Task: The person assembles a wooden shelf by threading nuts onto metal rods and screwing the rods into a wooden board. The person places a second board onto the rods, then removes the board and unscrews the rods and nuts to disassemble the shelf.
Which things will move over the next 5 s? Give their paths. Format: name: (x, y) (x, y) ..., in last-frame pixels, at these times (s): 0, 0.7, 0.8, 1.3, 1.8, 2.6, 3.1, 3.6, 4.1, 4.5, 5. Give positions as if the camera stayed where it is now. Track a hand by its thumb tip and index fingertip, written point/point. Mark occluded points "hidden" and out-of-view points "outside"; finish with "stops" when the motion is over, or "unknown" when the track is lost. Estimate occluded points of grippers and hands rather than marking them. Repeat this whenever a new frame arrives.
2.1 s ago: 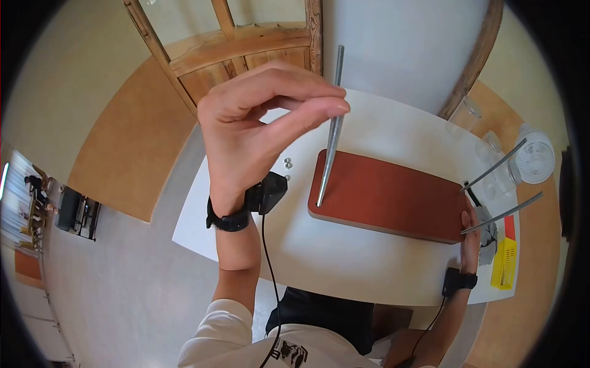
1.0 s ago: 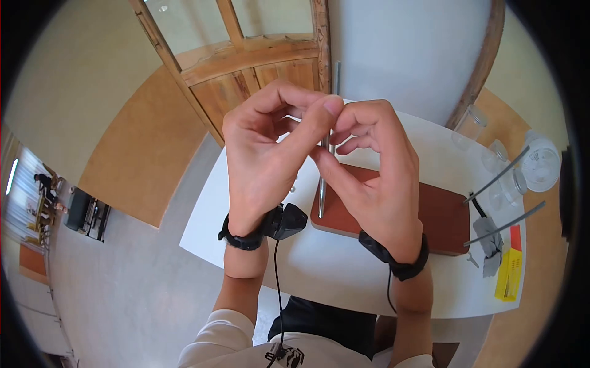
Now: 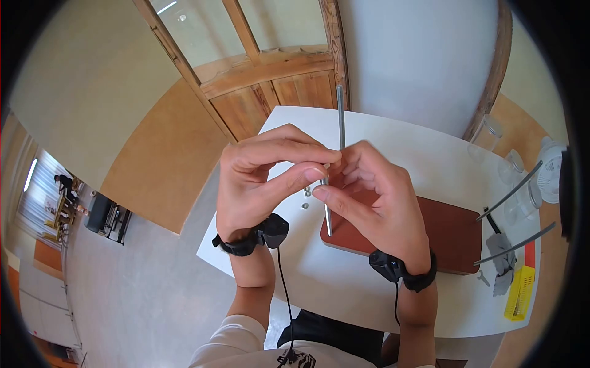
left hand: (323, 178)/(326, 153) (337, 178)/(324, 152) (340, 178)/(323, 154) (328, 176)/(326, 151) (340, 173)/(318, 161) (314, 163)/(328, 129) (301, 169)/(325, 125) (307, 173)/(311, 152) (305, 168)/(311, 148) (311, 174)/(315, 148) (320, 177)/(318, 150)
right hand: (318, 191)/(335, 172) (318, 195)/(326, 181) (317, 195)/(326, 180) (319, 197)/(328, 184) (323, 191)/(330, 178) (319, 170)/(333, 149) (315, 162)/(327, 147) (326, 168)/(329, 154) (315, 173)/(326, 153) (329, 171)/(332, 153) (335, 172)/(331, 156)

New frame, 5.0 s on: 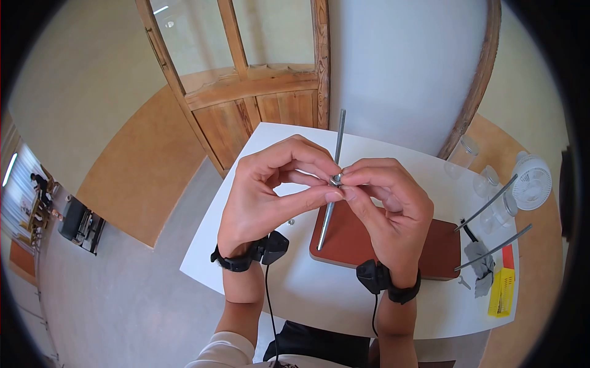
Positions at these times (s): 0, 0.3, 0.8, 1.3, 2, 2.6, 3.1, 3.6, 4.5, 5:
left hand: (335, 192)/(333, 168) (336, 190)/(337, 169) (333, 181)/(342, 169) (334, 178)/(346, 166) (329, 217)/(332, 206) (329, 211)/(330, 207) (325, 209)/(327, 205) (315, 224)/(326, 171) (322, 200)/(337, 168) (333, 205)/(347, 160)
right hand: (347, 188)/(347, 174) (355, 185)/(350, 176) (359, 180)/(359, 165) (368, 178)/(365, 164) (384, 188)/(366, 153) (420, 176)/(367, 164) (440, 187)/(388, 173) (329, 261)/(332, 242) (232, 320)/(225, 308) (228, 329)/(220, 317)

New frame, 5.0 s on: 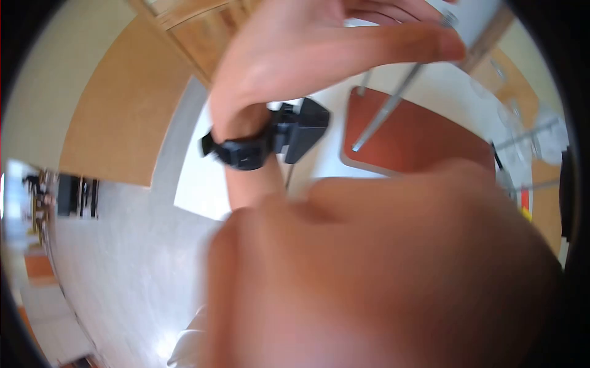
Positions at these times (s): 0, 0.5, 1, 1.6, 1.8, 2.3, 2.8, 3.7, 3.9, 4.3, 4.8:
small silver flange nut: (423, 33) (423, 33) (424, 35) (410, 40) (419, 42) (404, 47) (405, 54) (410, 57) (395, 66) (399, 65) (408, 60)
left hand: (447, 51)/outside outside (436, 23)/(430, 3) (430, 15)/(431, 4) (435, 18)/(436, 7) unknown
right hand: (251, 305)/(233, 289) (475, 144)/(447, 74) unknown

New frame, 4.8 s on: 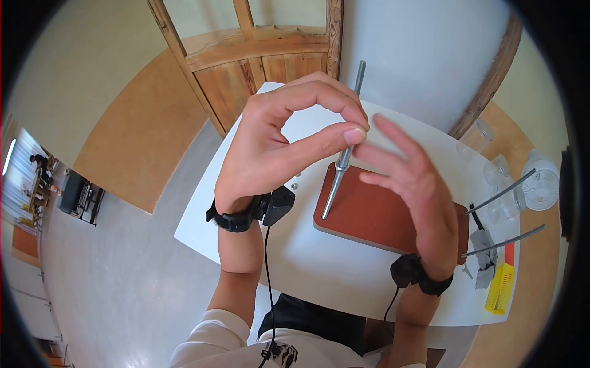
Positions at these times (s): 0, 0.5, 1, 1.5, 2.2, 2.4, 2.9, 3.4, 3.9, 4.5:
small silver flange nut: (341, 167) (341, 172) (339, 169) (338, 169) (339, 174) (338, 172) (334, 176) (325, 181) (323, 183) (364, 166)
right hand: (454, 154)/(387, 127) (434, 178)/(388, 159) (480, 169)/(419, 162) (458, 167)/(399, 172) (441, 171)/(393, 139) (436, 155)/(386, 128) (410, 180)/(367, 137) (387, 194)/(359, 143) (358, 236)/(357, 164) (400, 164)/(409, 121)

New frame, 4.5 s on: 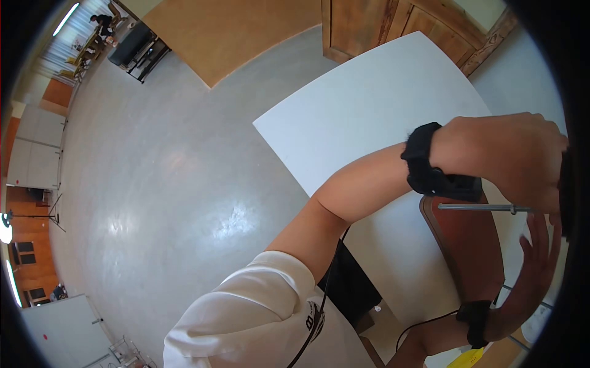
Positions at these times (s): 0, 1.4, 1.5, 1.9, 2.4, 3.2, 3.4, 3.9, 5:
small silver flange nut: (513, 209) hidden hidden (493, 246) hidden hidden hidden hidden (525, 242)
left hand: (551, 219)/(544, 204) (559, 208)/(556, 192) (558, 232)/(555, 219) (530, 246)/(537, 232) unknown
right hand: (541, 243)/(555, 213) (543, 262)/(525, 221) (544, 267)/(525, 220) (534, 291)/(522, 235) (540, 281)/(522, 264) (544, 286)/(535, 259) (538, 286)/(525, 264) (547, 282)/(536, 256) unknown

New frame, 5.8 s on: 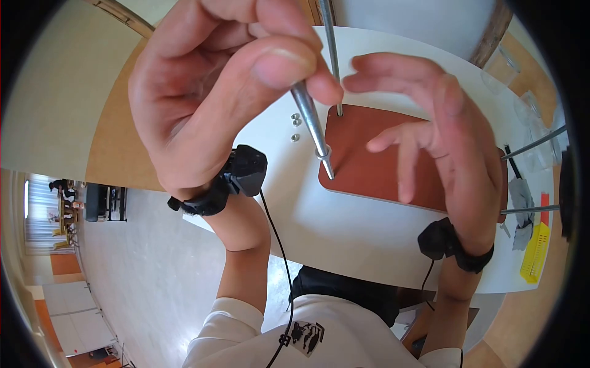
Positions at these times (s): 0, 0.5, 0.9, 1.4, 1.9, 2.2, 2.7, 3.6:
small silver flange nut: (324, 152) (318, 154) (317, 156) (316, 159) (313, 161) (313, 159) (314, 162) (313, 166)
left hand: (245, 61)/(273, 25) (258, 55)/(264, 28) (261, 68)/(255, 43) (252, 74)/(254, 46) (265, 82)/(266, 45) (257, 71)/(261, 39) (264, 66)/(269, 29) (276, 86)/(277, 34)
right hand: (436, 83)/(357, 86) (439, 76)/(357, 100) (435, 91)/(354, 104) (394, 125)/(338, 151) (400, 139)/(348, 132) (386, 137)/(345, 107) (386, 135)/(354, 98) (394, 115)/(342, 147)

